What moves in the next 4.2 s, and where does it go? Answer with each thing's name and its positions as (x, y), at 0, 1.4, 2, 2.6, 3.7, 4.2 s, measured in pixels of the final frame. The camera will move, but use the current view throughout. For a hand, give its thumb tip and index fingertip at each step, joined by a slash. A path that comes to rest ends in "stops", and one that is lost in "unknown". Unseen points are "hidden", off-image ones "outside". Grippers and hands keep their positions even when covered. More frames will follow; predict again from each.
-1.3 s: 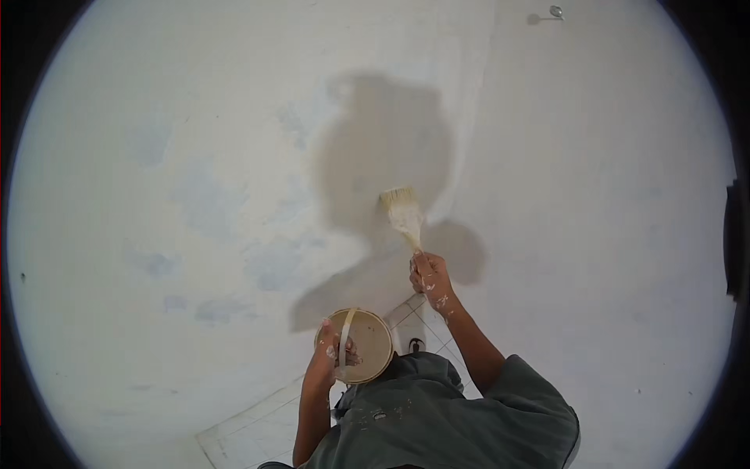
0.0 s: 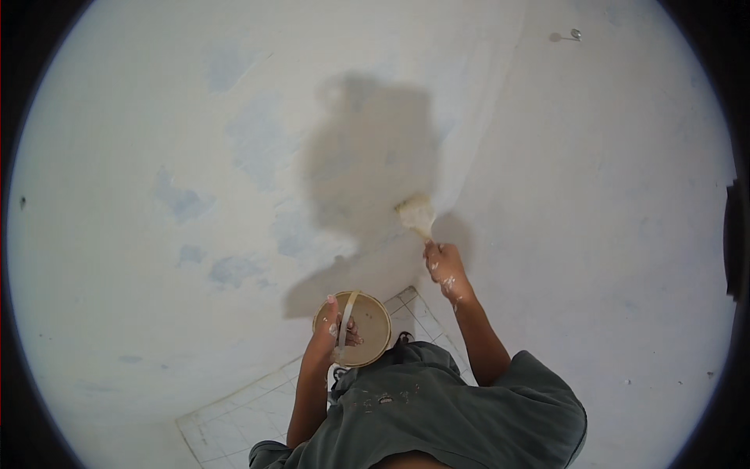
wide paintbrush: (418, 218) (394, 303) (411, 279) (426, 257) (445, 235) (487, 213)
small paint bucket: (354, 329) (381, 312) (377, 322) (366, 327) (372, 320) (377, 317)
left hand: (329, 297)/(355, 315) (358, 276)/(380, 310) (338, 286)/(369, 317) (318, 305)/(357, 320) stops
right hand: (426, 239)/(426, 257) (411, 306)/(412, 304) (381, 324)/(380, 325) (470, 263)/(468, 272) (447, 261)/(451, 260) (493, 240)/(494, 241)

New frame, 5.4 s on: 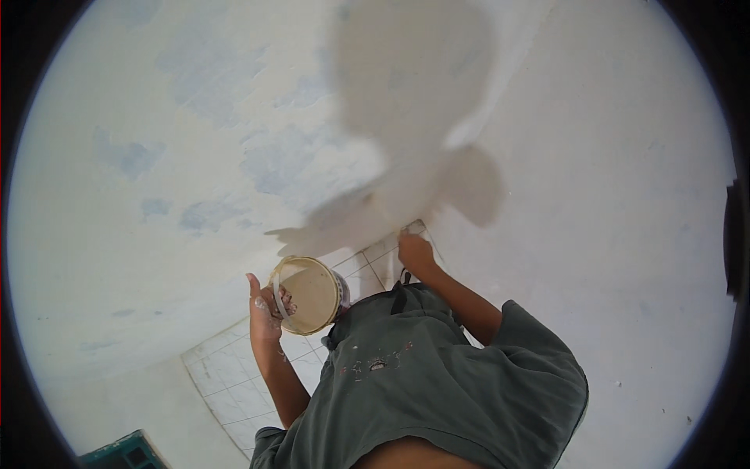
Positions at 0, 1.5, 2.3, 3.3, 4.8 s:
wide paintbrush: (388, 212) (411, 195) (433, 143) (314, 289) (311, 263)
small paint bucket: (306, 294) (301, 289) (303, 288) (275, 306) (284, 320)
left hand: (244, 272)/(279, 294) (253, 269)/(282, 294) (252, 273)/(282, 292) (243, 267)/(279, 297) (224, 313)/(265, 311)
right hand: (405, 235)/(408, 233) (416, 205)/(415, 215) (451, 174)/(444, 195) (323, 283)/(322, 279) (341, 276)/(340, 290)

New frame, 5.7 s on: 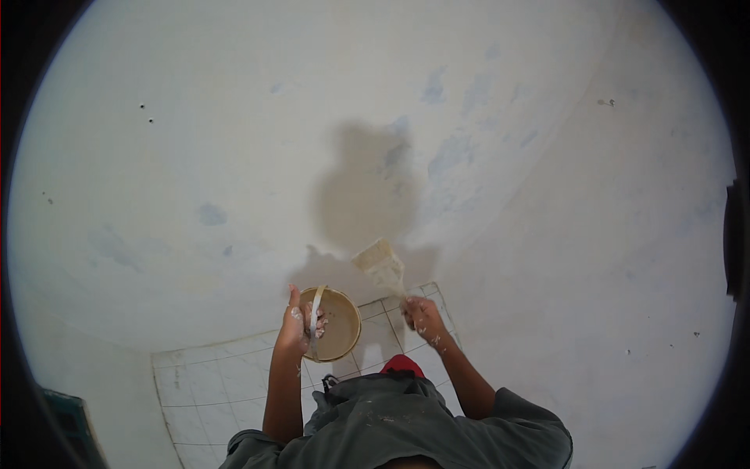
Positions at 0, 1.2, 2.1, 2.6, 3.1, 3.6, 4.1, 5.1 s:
wide paintbrush: (387, 270) (407, 200) (404, 198) (404, 196) (419, 189) (390, 201) (405, 189) (406, 206)
small paint bucket: (327, 324) (321, 332) stops
left hand: (287, 282)/(316, 310) (272, 302)/(305, 326) (272, 304)/(305, 326) (272, 306)/(304, 327) (271, 303)/(305, 322) (274, 301)/(307, 318) (270, 302)/(303, 320) (269, 303)/(300, 324)
right hand: (409, 299)/(404, 314) (417, 231)/(414, 245) (416, 225)/(413, 240) (407, 224)/(404, 238) (420, 219)/(412, 233) (393, 235)/(393, 245) (404, 223)/(399, 236) (408, 234)/(411, 239)

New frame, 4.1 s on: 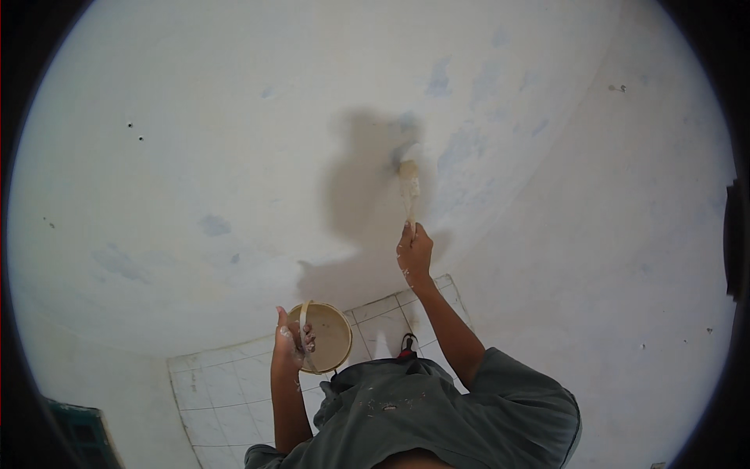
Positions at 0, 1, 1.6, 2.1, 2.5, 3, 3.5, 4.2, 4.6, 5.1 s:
wide paintbrush: (410, 189) (411, 206) (431, 153) (407, 236) (426, 135) (394, 246) (396, 156) (396, 120) (392, 224) (423, 112)
right hand: (409, 224)/(404, 238) (414, 235)/(417, 240) (435, 189)/(433, 197) (411, 252)/(411, 261) (436, 179)/(431, 190) (402, 263)/(402, 274) (408, 192)/(404, 206) (406, 162)/(401, 181) (399, 238)/(398, 250) (432, 155)/(424, 175)

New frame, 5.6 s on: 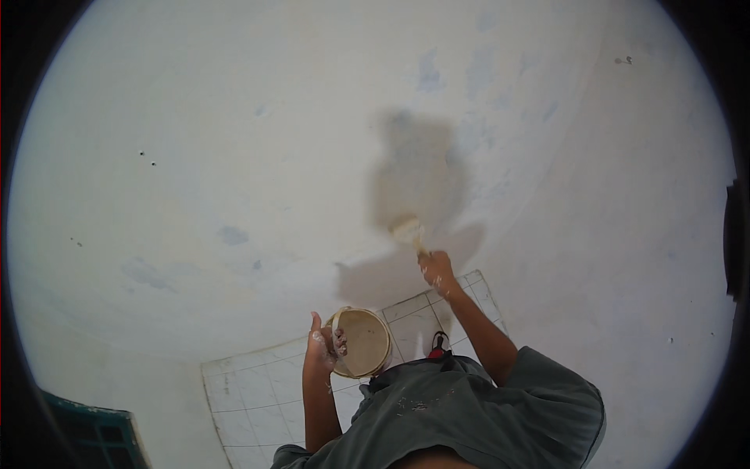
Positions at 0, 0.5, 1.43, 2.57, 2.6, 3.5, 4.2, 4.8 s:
wide paintbrush: (411, 233) (413, 192) (467, 296) (391, 334) (389, 333) (421, 270) (403, 223) (410, 221)
small paint bucket: (356, 342) (348, 340) (372, 335) (361, 333) (360, 333) (336, 334) (337, 338) (332, 341)
left hand: (308, 311)/(338, 332) (307, 311)/(338, 325) (347, 277)/(374, 318) (340, 261)/(370, 311) (330, 262)/(362, 311) (273, 305)/(313, 327) (277, 326)/(317, 336) (274, 329)/(312, 340)
right hand: (419, 252)/(421, 265) (419, 224)/(422, 241) (494, 321)/(497, 332) (420, 344)/(431, 347) (423, 347)/(436, 353) (427, 294)/(426, 304) (413, 248)/(413, 264) (417, 244)/(413, 261)

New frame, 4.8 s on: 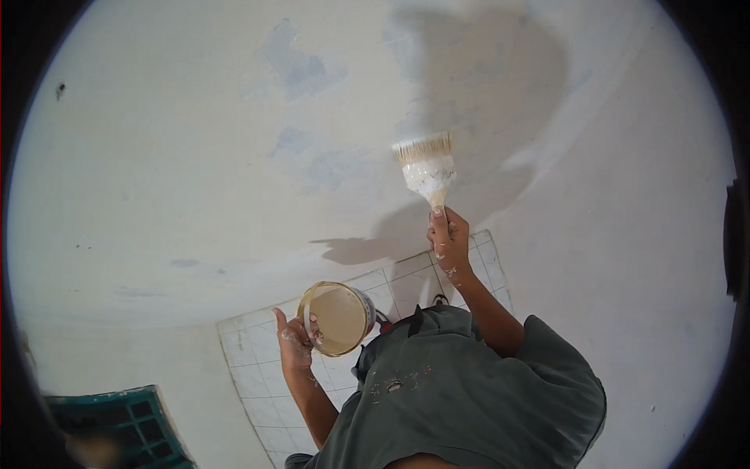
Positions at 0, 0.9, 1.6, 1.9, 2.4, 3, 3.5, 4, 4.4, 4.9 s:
wide paintbrush: (430, 176) (437, 185) (442, 181) (443, 170) (464, 162) (445, 182) (454, 115) (439, 182) (441, 159) (405, 186)
left hand: (268, 311)/(312, 318) (268, 306)/(308, 322) (272, 302)/(313, 317) (272, 302)/(314, 315) (273, 301)/(314, 314) (277, 296)/(317, 313) (283, 290)/(320, 310) (282, 292)/(320, 310) (286, 292)/(321, 309) (291, 288)/(325, 309)
right hand: (438, 209)/(432, 229) (440, 218)/(436, 236) (446, 212)/(443, 231) (446, 203)/(443, 223) (454, 199)/(450, 219) (448, 214)/(444, 233) (469, 173)/(463, 209) (449, 200)/(448, 223) (456, 196)/(456, 223) (426, 218)/(430, 247)

